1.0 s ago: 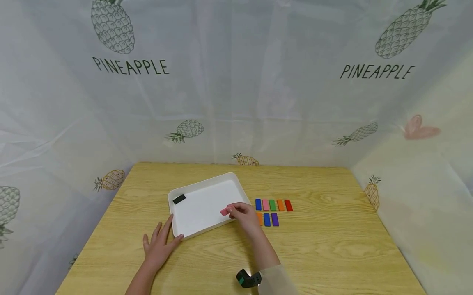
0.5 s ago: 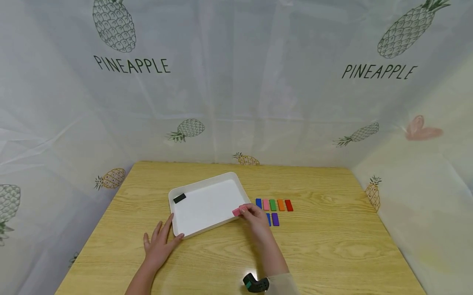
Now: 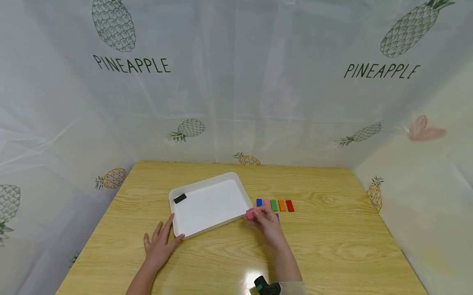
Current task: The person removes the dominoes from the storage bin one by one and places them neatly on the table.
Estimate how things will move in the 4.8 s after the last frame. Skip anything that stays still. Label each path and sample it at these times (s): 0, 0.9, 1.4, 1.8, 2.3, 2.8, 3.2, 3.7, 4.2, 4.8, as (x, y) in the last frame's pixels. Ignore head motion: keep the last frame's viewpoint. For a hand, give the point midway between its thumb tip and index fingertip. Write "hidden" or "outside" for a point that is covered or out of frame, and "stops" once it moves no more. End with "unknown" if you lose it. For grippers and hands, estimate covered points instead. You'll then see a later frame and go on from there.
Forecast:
pink domino: (253, 214) (281, 217) (285, 218) stops
right hand: (255, 214) (281, 218) (289, 218) (288, 219) (288, 221) (289, 221) (289, 220) (288, 220) (288, 219) (265, 211)

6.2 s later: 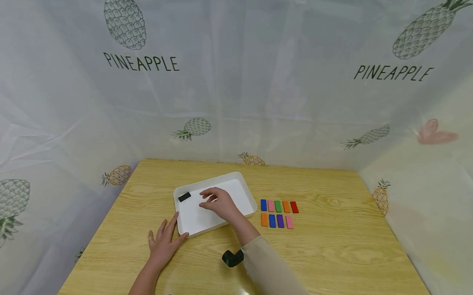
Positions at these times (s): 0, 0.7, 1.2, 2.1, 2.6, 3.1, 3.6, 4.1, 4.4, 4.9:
black domino: (184, 197) (184, 197) (185, 197) (187, 198) (193, 206) (195, 211) (198, 212) (204, 210) (209, 207) (221, 207)
right hand: (199, 202) (187, 204) (182, 204) (183, 206) (187, 211) (192, 219) (194, 221) (201, 216) (207, 211) (217, 207)

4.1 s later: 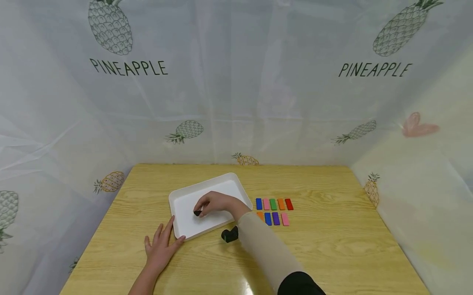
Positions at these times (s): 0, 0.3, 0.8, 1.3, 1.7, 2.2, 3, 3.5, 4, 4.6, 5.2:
black domino: (198, 211) (203, 208) (215, 208) (228, 214) (239, 214) (258, 220) (279, 218) (290, 215) (294, 216) stops
right hand: (196, 217) (201, 213) (211, 208) (225, 214) (238, 213) (256, 219) (280, 221) (292, 219) (296, 219) stops

